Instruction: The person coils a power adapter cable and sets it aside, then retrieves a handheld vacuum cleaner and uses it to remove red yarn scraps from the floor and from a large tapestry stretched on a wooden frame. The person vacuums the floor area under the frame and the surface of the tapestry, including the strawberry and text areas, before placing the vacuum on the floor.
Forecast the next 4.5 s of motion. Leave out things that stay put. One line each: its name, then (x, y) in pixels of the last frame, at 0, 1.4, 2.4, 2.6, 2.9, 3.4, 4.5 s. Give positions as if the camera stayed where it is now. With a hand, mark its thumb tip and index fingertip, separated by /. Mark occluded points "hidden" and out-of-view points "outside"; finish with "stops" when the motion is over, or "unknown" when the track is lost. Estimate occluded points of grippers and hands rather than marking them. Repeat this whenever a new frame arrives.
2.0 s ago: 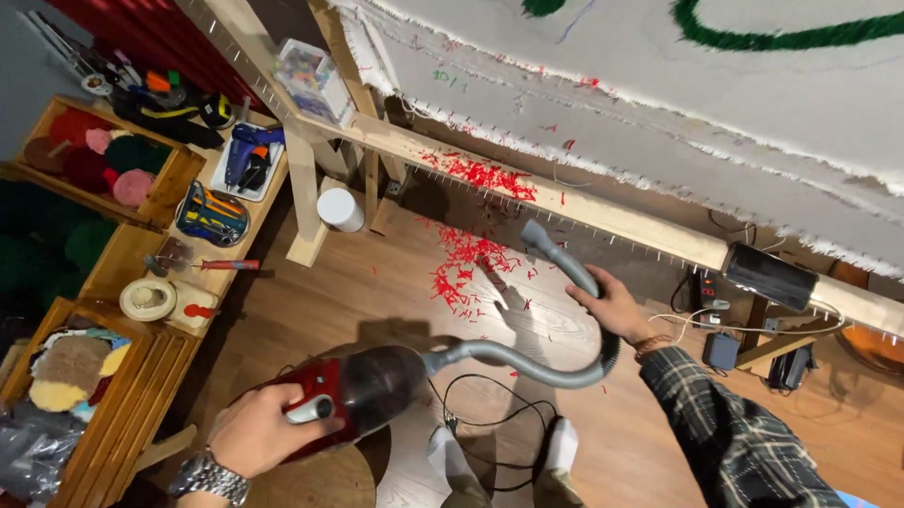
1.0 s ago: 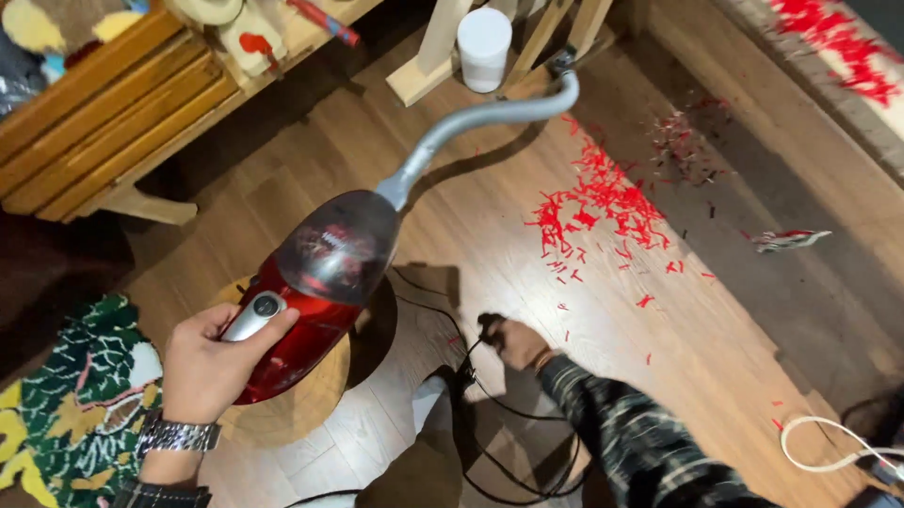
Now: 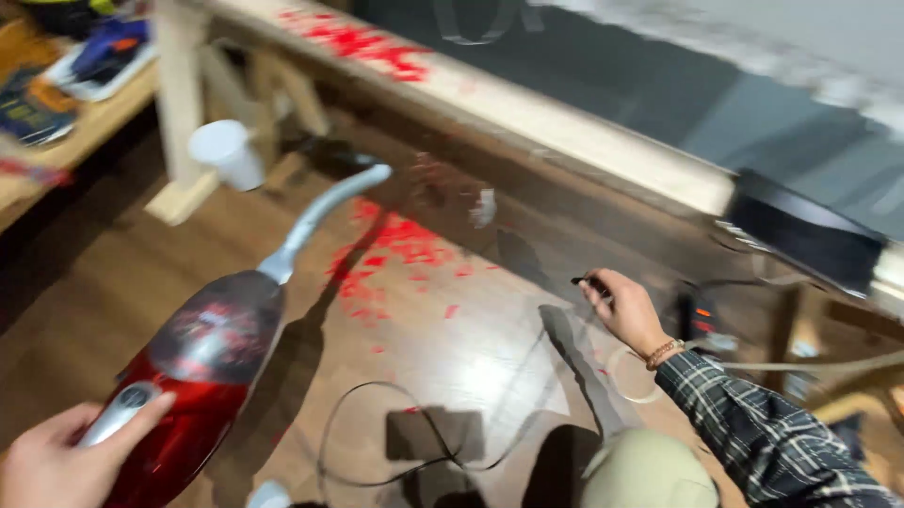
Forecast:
red handheld vacuum cleaner with grey hose: (191, 374) (304, 329) (173, 443) (106, 499) outside outside outside
black power plug with cord: (593, 286) (715, 320) (709, 329) stops
left hand: (166, 398)/(138, 439) (278, 347)/(256, 366) (83, 477)/outside outside outside outside outside
right hand: (586, 289)/(585, 280) (711, 316)/(718, 327) (458, 268)/(424, 300) (438, 213)/(386, 229) (398, 260)/(407, 276) (330, 405)/(349, 384) (439, 376)/(452, 368)

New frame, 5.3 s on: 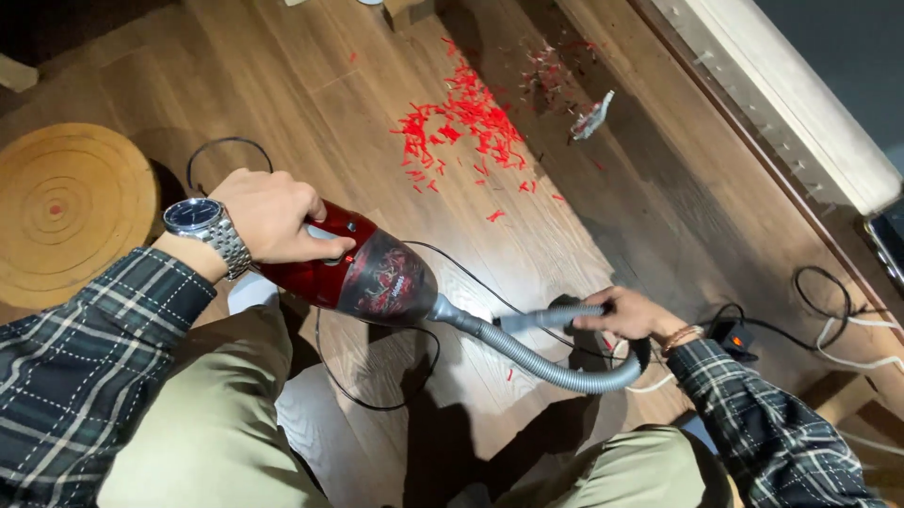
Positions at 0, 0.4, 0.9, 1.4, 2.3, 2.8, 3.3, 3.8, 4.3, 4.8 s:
red handheld vacuum cleaner with grey hose: (353, 268) (391, 273) (399, 236) (333, 219) (236, 100) (211, 71) (218, 46) (221, 32) (212, 45) (246, 82)
left hand: (347, 247)/(315, 239) (402, 252)/(361, 243) (418, 220)/(375, 201) (345, 191)/(294, 172) (223, 36)/(156, 40) (187, 7)/(146, 26) outside outside/(148, 1) (185, 13)/(158, 37) (224, 49)/(192, 70)
right hand: (572, 323)/(577, 317) (592, 407)/(601, 409) (620, 383)/(624, 409) (537, 297)/(544, 310) (403, 140)/(423, 158) (396, 60)/(414, 82) (377, 27)/(395, 53) outside/(446, 28) (472, 45)/(482, 64) (456, 119)/(470, 134)

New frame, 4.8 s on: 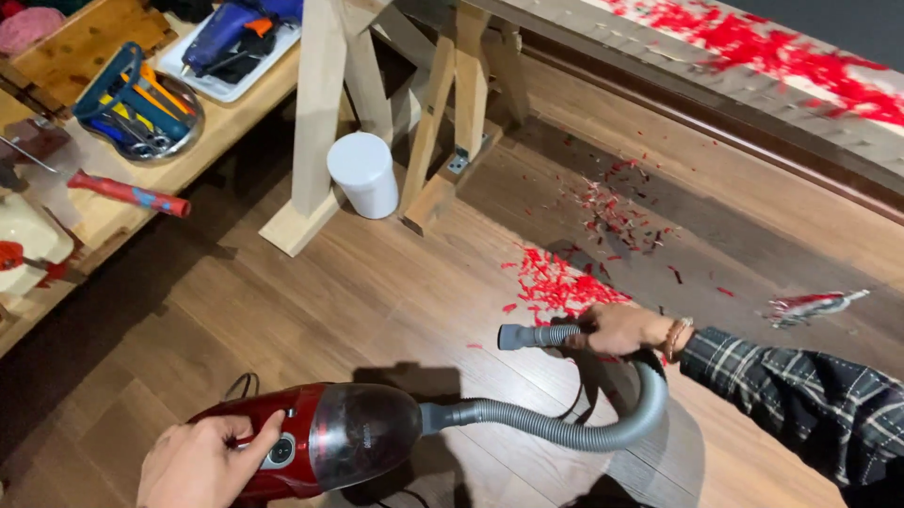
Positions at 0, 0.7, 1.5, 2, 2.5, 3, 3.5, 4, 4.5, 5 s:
red handheld vacuum cleaner with grey hose: (318, 439) (350, 469) (402, 463) (442, 461) (462, 458) (562, 441) (492, 431) (473, 394) (472, 388) (478, 395)
left hand: (280, 416)/(247, 471) (317, 443)/(281, 497) (374, 435)/(332, 481) (418, 429)/(374, 477) (450, 432)/(407, 452) (585, 445)/(533, 443) (493, 412)/(452, 441) (469, 391)/(431, 407) (465, 379)/(428, 398) (462, 381)/(430, 411)
right hand: (568, 337)/(583, 340) (543, 350)/(553, 339) (656, 373)/(661, 377) (709, 407)/(714, 417) (794, 407)/(804, 443) outside (751, 294)/(733, 300) (715, 227)/(713, 219) (746, 245)/(726, 235) (737, 281)/(718, 275)

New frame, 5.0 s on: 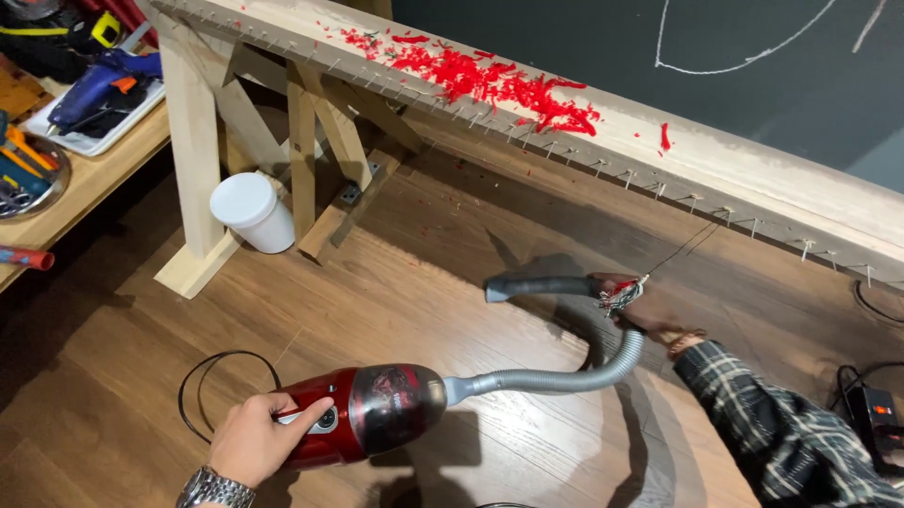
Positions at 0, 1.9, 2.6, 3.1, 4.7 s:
red handheld vacuum cleaner with grey hose: (353, 413) (296, 423) (336, 405) (338, 402) (374, 384)
left hand: (328, 401)/(300, 434) (305, 452)/(261, 441) (344, 433)/(301, 424) (341, 424)/(311, 401) (376, 406)/(351, 366)
right hand: (600, 278)/(591, 275) (532, 211)/(533, 208) (573, 216)/(566, 224) (569, 242)/(569, 212) (635, 250)/(633, 264)

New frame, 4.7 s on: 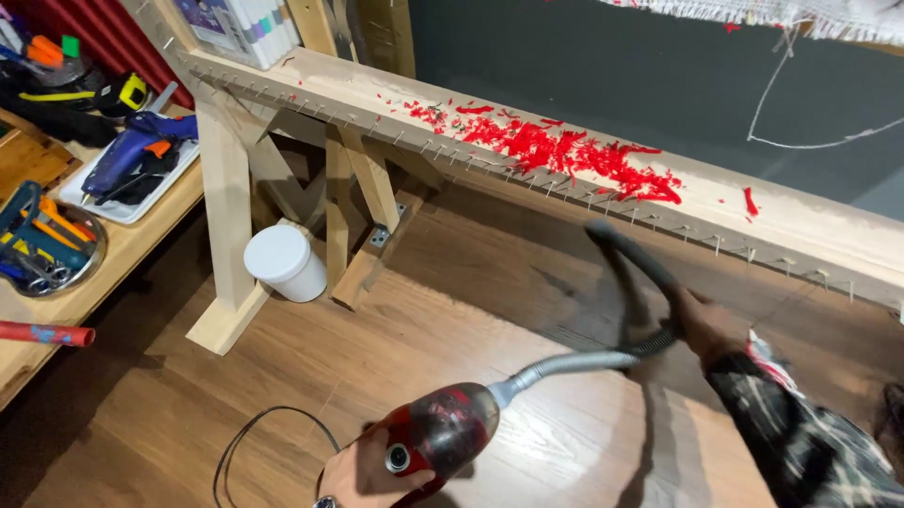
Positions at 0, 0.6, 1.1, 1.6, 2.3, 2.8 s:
red handheld vacuum cleaner with grey hose: (421, 440) (400, 475) (283, 461) (283, 495) (192, 499) (121, 466)
left hand: (433, 470)/(398, 424) (401, 494)/(373, 478) (266, 402)/(161, 438) (237, 411)/(66, 506) (119, 422)/outside (37, 438)/outside
right hand: (668, 282)/(665, 295) (673, 459)/(672, 469) (707, 439)/(700, 384) outside (719, 124)/(754, 160) (479, 63)/(525, 80)

